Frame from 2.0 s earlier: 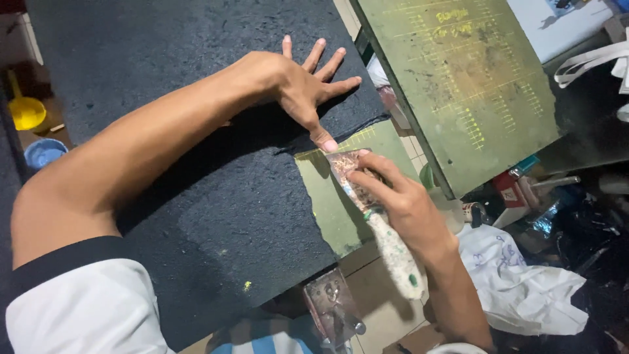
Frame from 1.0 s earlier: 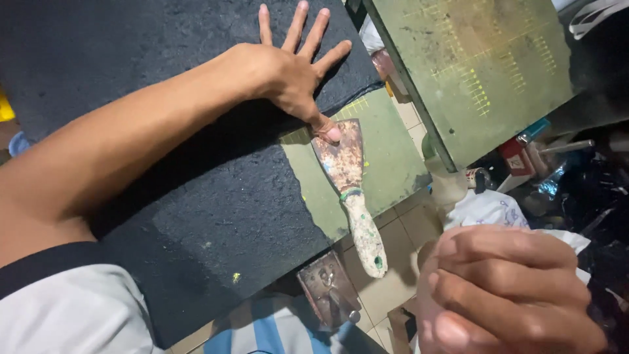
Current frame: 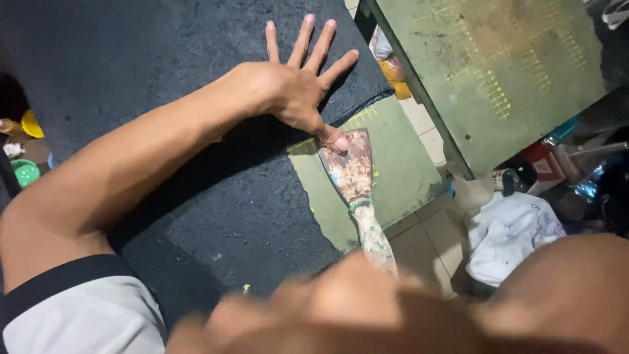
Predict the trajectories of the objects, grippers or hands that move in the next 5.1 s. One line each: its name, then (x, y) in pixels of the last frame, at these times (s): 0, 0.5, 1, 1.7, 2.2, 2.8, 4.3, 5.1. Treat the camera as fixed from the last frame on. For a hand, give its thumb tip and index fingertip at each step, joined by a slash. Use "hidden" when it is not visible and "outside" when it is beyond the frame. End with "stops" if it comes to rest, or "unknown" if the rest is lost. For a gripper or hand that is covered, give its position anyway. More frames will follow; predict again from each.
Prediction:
metal scraper with paint-stained white handle: (360, 203) (366, 212) (385, 198) (376, 187) (433, 168) (405, 184) (360, 196) (381, 200)
left hand: (346, 152)/(356, 50) (348, 147)/(358, 55) (351, 138)/(357, 58) (348, 125)/(359, 59) (353, 115)/(357, 55) (343, 135)/(361, 58) (320, 147)/(360, 54) (304, 158)/(356, 52)
right hand: (226, 341)/(174, 232) (413, 205)/(329, 212) (373, 215)/(366, 201) (365, 166)/(346, 152) (393, 148)/(391, 138) (400, 199)/(372, 156) (339, 175)/(329, 168) (358, 201)/(349, 166)

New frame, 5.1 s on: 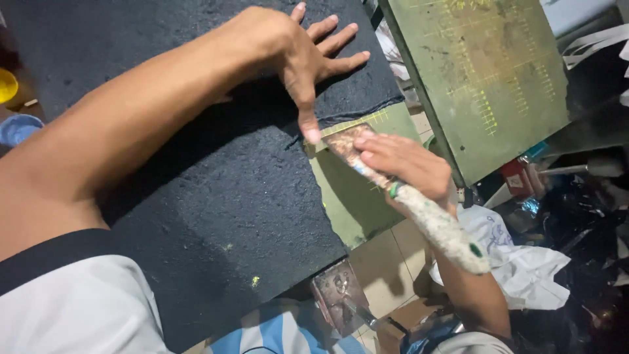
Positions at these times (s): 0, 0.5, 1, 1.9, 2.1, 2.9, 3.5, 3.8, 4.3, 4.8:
metal scraper with paint-stained white handle: (395, 190) (368, 187) (360, 187) (390, 176) (389, 170) (421, 168) (416, 155) (420, 152) (407, 166) (396, 158)
left hand: (314, 147)/(368, 52) (312, 138)/(370, 56) (312, 129)/(370, 55) (346, 124)/(374, 63) (348, 118)/(373, 64) (381, 126)/(385, 43) (380, 107)/(378, 58) (380, 100)/(384, 51) (361, 117)/(383, 44) (362, 114)/(381, 52)
right hand: (374, 189)/(364, 157) (348, 164)/(336, 159) (347, 185)/(335, 157) (373, 153)/(363, 144) (379, 165)/(362, 140) (416, 179)/(391, 141) (401, 155)/(384, 126) (395, 130)/(391, 125) (397, 164)/(375, 140) (375, 146)/(369, 128)

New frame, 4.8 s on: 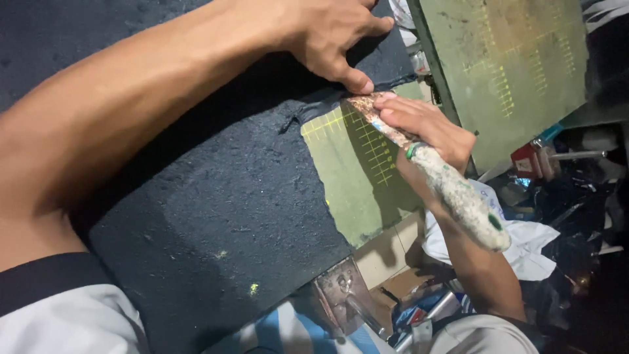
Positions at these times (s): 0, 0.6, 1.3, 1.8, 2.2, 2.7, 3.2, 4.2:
metal scraper with paint-stained white handle: (413, 151) (404, 171) (429, 148) (388, 181) (361, 188) (376, 180) (409, 194) (466, 140)
left hand: (369, 92)/(392, 17) (335, 110)/(390, 6) (336, 80)/(389, 7) (321, 122)/outside (319, 121)/(373, 8) (316, 110)/(372, 11) (314, 100)/(370, 3) (421, 78)/(414, 52)
right hand: (388, 137)/(382, 115) (391, 161)/(364, 140) (387, 132)/(390, 121) (367, 154)/(347, 149) (339, 147)/(330, 144) (363, 197)/(337, 146) (383, 197)/(377, 146) (457, 148)/(431, 112)

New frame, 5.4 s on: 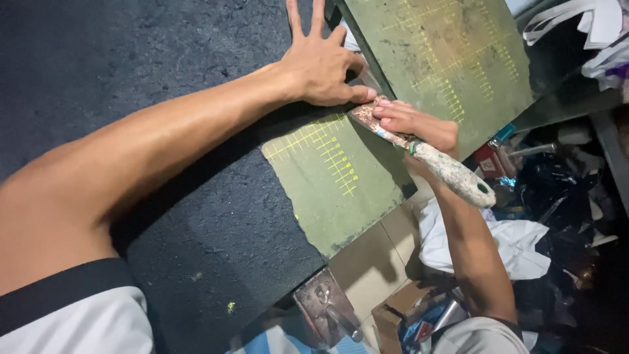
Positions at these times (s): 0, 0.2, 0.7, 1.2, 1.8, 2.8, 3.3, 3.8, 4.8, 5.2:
left hand: (380, 91)/(364, 73) (378, 89)/(368, 67) (372, 105)/(366, 68) (370, 89)/(367, 74) (366, 85)/(367, 73) stops
right hand: (399, 153)/(380, 127) (400, 149)/(379, 118) (404, 136)/(384, 122) (401, 153)/(388, 123) (399, 140)/(382, 127) (398, 138)/(385, 127) (400, 137)/(386, 117) (393, 131)/(384, 121) stops

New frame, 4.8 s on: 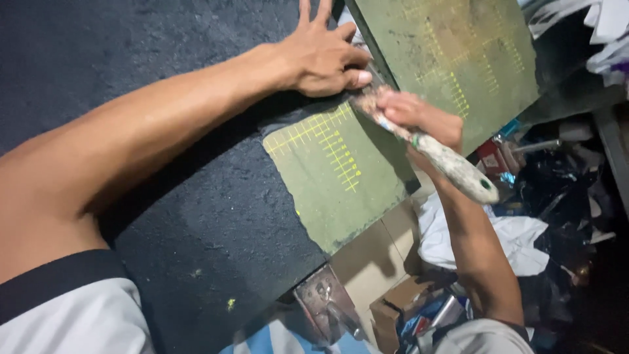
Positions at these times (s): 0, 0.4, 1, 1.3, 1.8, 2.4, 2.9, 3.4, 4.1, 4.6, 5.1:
metal scraper with paint-stained white handle: (418, 140) (417, 138) (420, 137) (427, 140) (397, 147) (395, 153) (397, 149) (397, 148) (396, 144) (387, 164) (376, 154)
left hand: (370, 76)/(366, 69) (371, 77)/(361, 72) (372, 65)/(372, 63) (342, 124)/(370, 65) (342, 102)/(361, 60) (340, 94)/(365, 60) (342, 93)/(366, 63) (368, 86)/(363, 67) (351, 85)/(359, 70) (321, 120)/(367, 41) (320, 106)/(352, 33)
right hand: (395, 131)/(385, 116) (397, 129)/(386, 116) (392, 130)/(386, 113) (393, 131)/(397, 116) (385, 147)/(363, 122) (384, 155)/(366, 127) (386, 157)/(366, 127) (394, 150)/(363, 123) (387, 154)/(363, 118) (383, 176)/(353, 138) (365, 161)/(342, 127)

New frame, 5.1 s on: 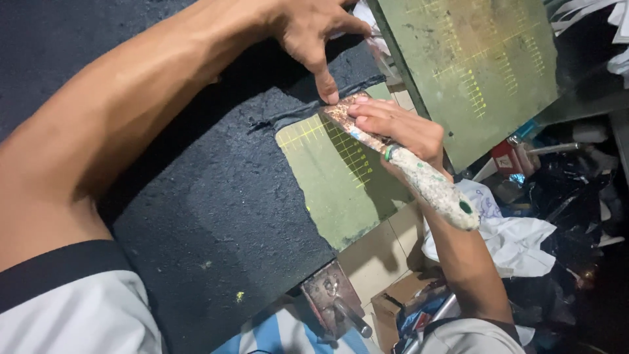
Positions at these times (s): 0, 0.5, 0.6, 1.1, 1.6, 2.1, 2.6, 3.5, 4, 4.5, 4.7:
metal scraper with paint-stained white handle: (390, 152) (449, 154) (473, 159) (448, 147) (459, 144) (465, 130) (442, 146) (381, 181) (360, 176) (381, 174) (365, 176)
left hand: (333, 101)/(368, 26) (369, 73)/(385, 16) (360, 72)/(377, 17) (336, 41)/(340, 41) (355, 39)/(360, 56) (357, 63)/(361, 51) (342, 40)/(345, 45) (303, 130)/(349, 29) (311, 120)/(357, 29) (314, 126)/(347, 31) (299, 139)/(347, 31)
right hand: (380, 159)/(356, 124) (419, 114)/(418, 112) (447, 123)/(453, 112) (412, 124)/(431, 122) (442, 123)/(431, 115) (436, 103)/(428, 105) (403, 116)/(406, 103) (360, 180)/(340, 150) (332, 152)/(322, 141) (354, 156)/(340, 142) (335, 154)/(330, 146)

